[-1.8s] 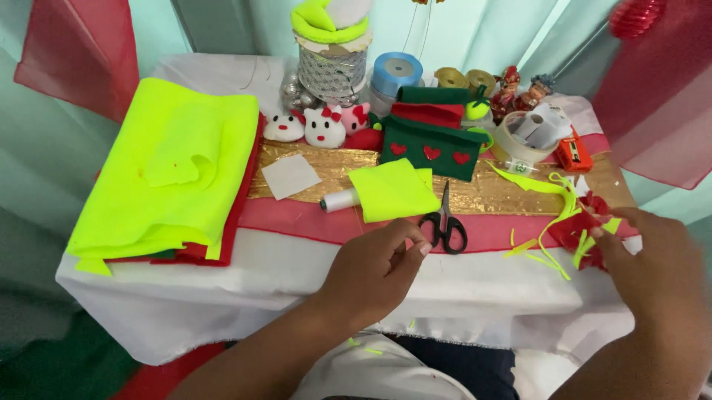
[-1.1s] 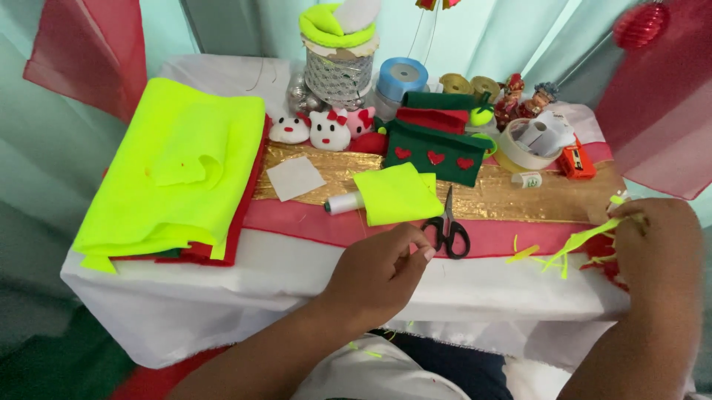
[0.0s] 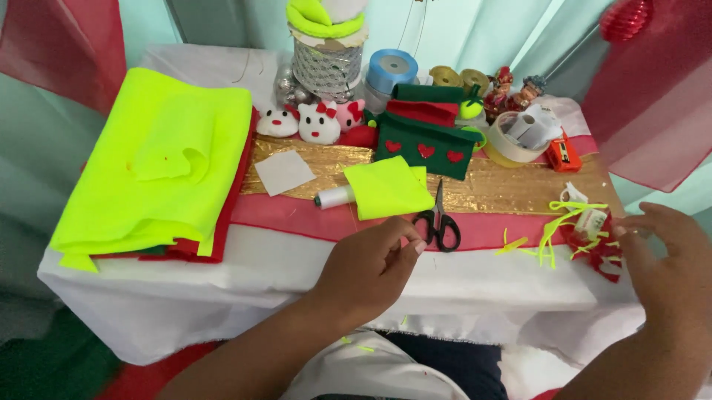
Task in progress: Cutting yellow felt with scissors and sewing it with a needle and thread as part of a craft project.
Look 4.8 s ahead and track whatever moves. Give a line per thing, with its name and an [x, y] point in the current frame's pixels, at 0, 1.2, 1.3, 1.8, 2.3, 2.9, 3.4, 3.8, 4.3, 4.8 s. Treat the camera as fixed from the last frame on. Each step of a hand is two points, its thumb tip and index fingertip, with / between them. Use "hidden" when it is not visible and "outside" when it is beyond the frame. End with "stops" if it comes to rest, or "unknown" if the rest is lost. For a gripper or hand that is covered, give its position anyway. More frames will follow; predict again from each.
bunch of yellow and red felt scraps: [578, 233] [588, 225] [587, 221] [599, 239] stops
right hand: [625, 232]/[621, 222] [589, 241]/[586, 230] [592, 246]/[578, 232] [606, 177]/[596, 171] [579, 166]/[573, 162] [556, 158]/[566, 152] [539, 159]/[548, 157] [513, 157]/[528, 140] [539, 154]/[540, 142] [535, 153]/[538, 147]

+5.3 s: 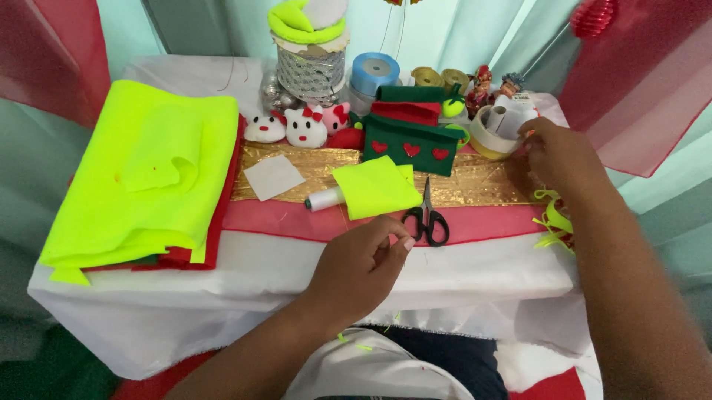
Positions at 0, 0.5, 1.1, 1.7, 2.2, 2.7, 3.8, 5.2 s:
left hand: [406, 241]/[408, 246] [406, 241]/[406, 246] [398, 233]/[404, 235] [398, 234]/[405, 234] [385, 224]/[402, 213] [387, 231]/[406, 206] [403, 243]/[409, 241] [406, 243]/[407, 253]
right hand: [537, 145]/[523, 134] [539, 154]/[550, 142] [424, 227]/[421, 223] [433, 230]/[431, 227] [442, 231]/[450, 226] [407, 248]/[398, 230] [436, 230]/[434, 224] [439, 224]/[425, 219]

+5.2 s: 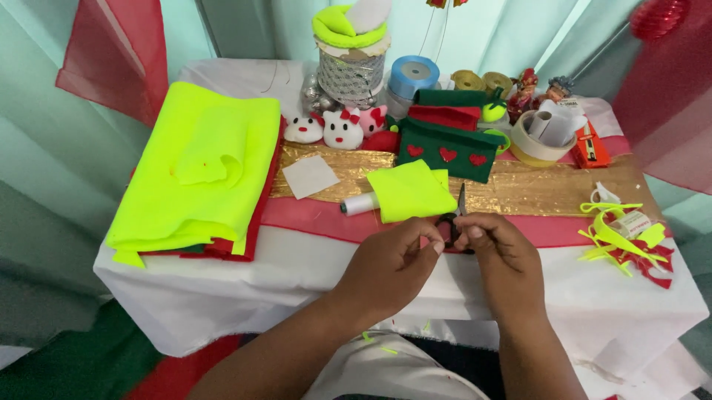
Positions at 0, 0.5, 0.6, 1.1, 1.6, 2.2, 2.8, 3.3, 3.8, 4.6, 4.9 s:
sewing needle: [456, 231] [450, 239] [444, 241] stops
right hand: [472, 228]/[458, 222] [460, 235]/[453, 232] [452, 241]/[446, 236] [450, 244]/[446, 244] [448, 247]/[444, 244] [448, 247]/[444, 244] [450, 250]/[444, 243] [451, 246]/[445, 244] [453, 246]/[447, 241] [449, 248]/[445, 244] [447, 245]/[441, 241]

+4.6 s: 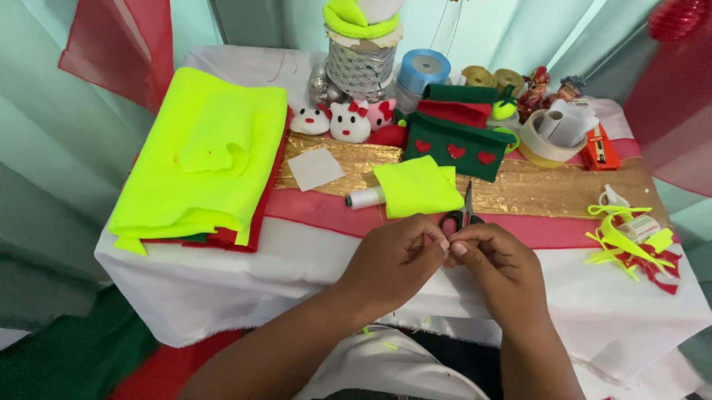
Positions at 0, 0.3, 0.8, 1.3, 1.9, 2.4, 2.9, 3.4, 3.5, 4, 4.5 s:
left hand: [443, 243]/[445, 255] [440, 241]/[445, 240] [439, 242]/[442, 242] [439, 243]/[440, 247] [441, 243]/[441, 247] [441, 243]/[442, 244] [441, 243]/[442, 246] [440, 244]/[444, 245] [440, 244]/[446, 245] [441, 243]/[445, 240] [441, 244]/[446, 237]

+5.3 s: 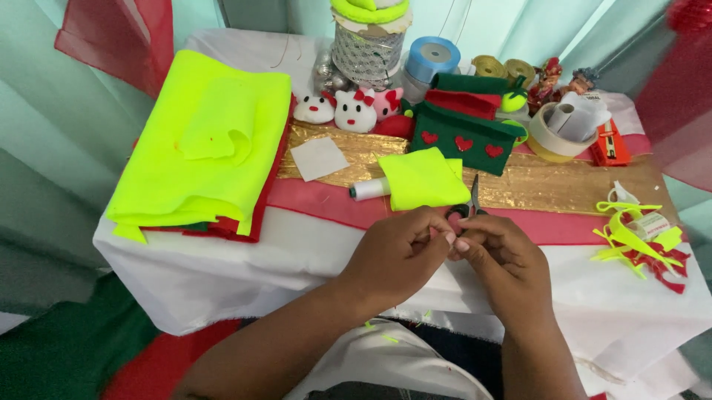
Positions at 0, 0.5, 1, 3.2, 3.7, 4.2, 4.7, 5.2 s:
white thread spool: [368, 189] [368, 189] [368, 189] [368, 189] [368, 189] [368, 189] [368, 189] [443, 239]
sewing needle: [457, 237] [460, 240] [519, 235] hidden hidden hidden hidden hidden
left hand: [444, 235]/[451, 233] [445, 235]/[449, 236] [443, 238]/[448, 239] [432, 217]/[432, 217] [434, 226]/[436, 217] [465, 265]/[475, 258] [416, 208]/[422, 222] [416, 215]/[390, 155]
right hand: [459, 240]/[458, 223] [466, 238]/[465, 237] [526, 238]/[531, 238] outside/[694, 290] outside/[699, 296] [550, 266]/[549, 261] [492, 213]/[486, 195] [461, 236]/[452, 235]

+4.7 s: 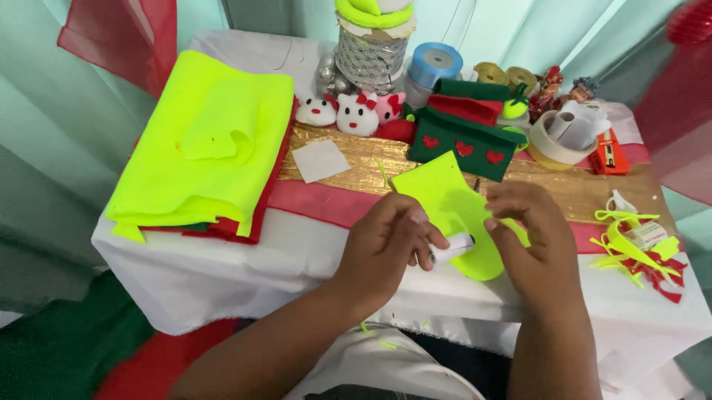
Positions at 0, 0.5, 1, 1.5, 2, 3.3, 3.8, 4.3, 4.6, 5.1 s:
white thread spool: [452, 247] [445, 246] [451, 244] [456, 246] [458, 248] [504, 234] [508, 218] [478, 224] [475, 221] [472, 221]
left hand: [419, 214]/[425, 228] [419, 221]/[394, 160] [427, 223]/[432, 170] [444, 241]/[444, 241] [445, 239]/[441, 240] [476, 234]/[481, 199] [460, 226]/[472, 235] [451, 214]/[462, 227] [449, 215]/[460, 230] [444, 212]/[456, 222]
right hand: [494, 220]/[489, 202] [462, 243]/[454, 241] [469, 234]/[465, 229] [469, 236]/[465, 231] [478, 239]/[465, 232] [521, 242]/[529, 228] [521, 228]/[531, 214] [460, 246]/[453, 242] [449, 251]/[444, 244] [451, 249]/[448, 246]

